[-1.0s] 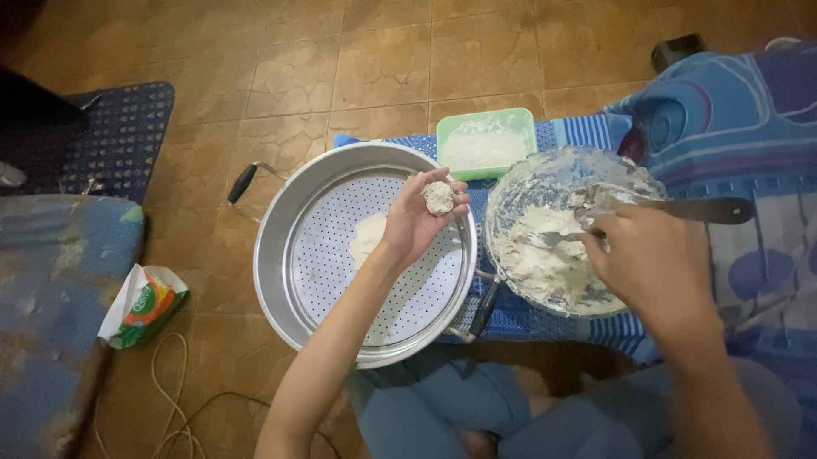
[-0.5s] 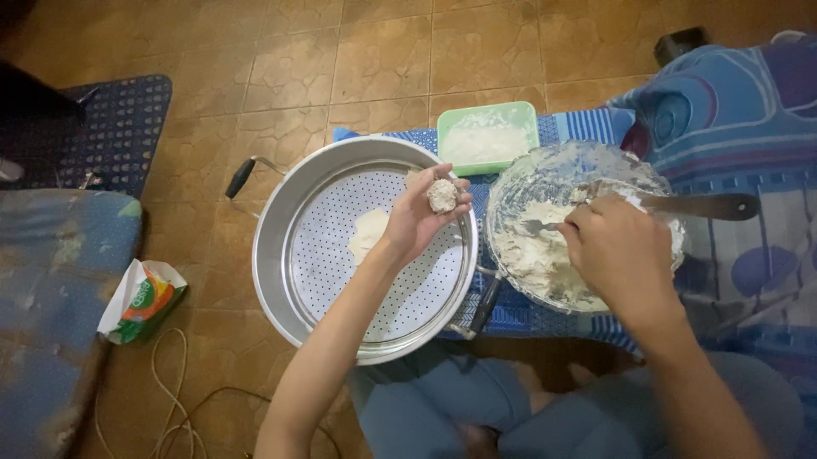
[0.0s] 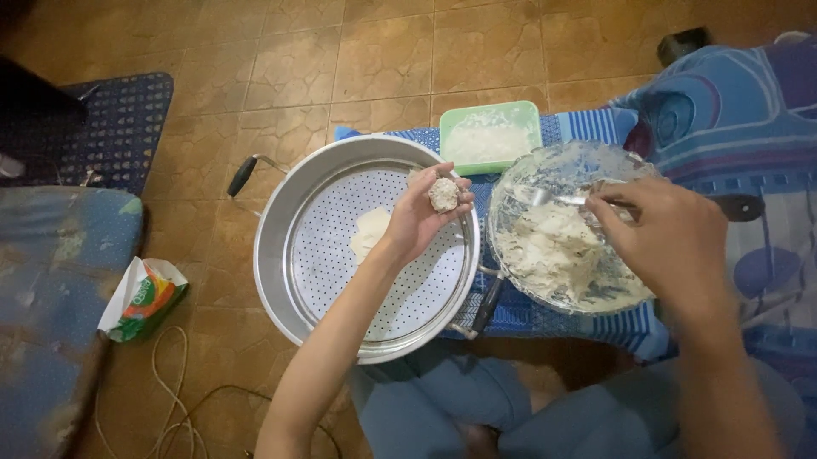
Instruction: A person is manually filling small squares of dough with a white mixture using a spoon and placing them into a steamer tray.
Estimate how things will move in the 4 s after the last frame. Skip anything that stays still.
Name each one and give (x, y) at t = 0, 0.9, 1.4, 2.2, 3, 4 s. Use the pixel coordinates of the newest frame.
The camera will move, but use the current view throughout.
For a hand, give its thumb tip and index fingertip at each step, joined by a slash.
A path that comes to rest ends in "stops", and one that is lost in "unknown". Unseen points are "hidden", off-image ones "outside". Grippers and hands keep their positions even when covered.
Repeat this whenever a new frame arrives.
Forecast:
metal fork: (573, 200) (559, 223) (579, 226) (559, 223) hidden (559, 192)
right hand: (596, 207)/(606, 193) (573, 220)/(582, 212) (592, 220)/(608, 221) (577, 218)/(589, 211) (575, 220)/(586, 227) (589, 200)/(594, 183)

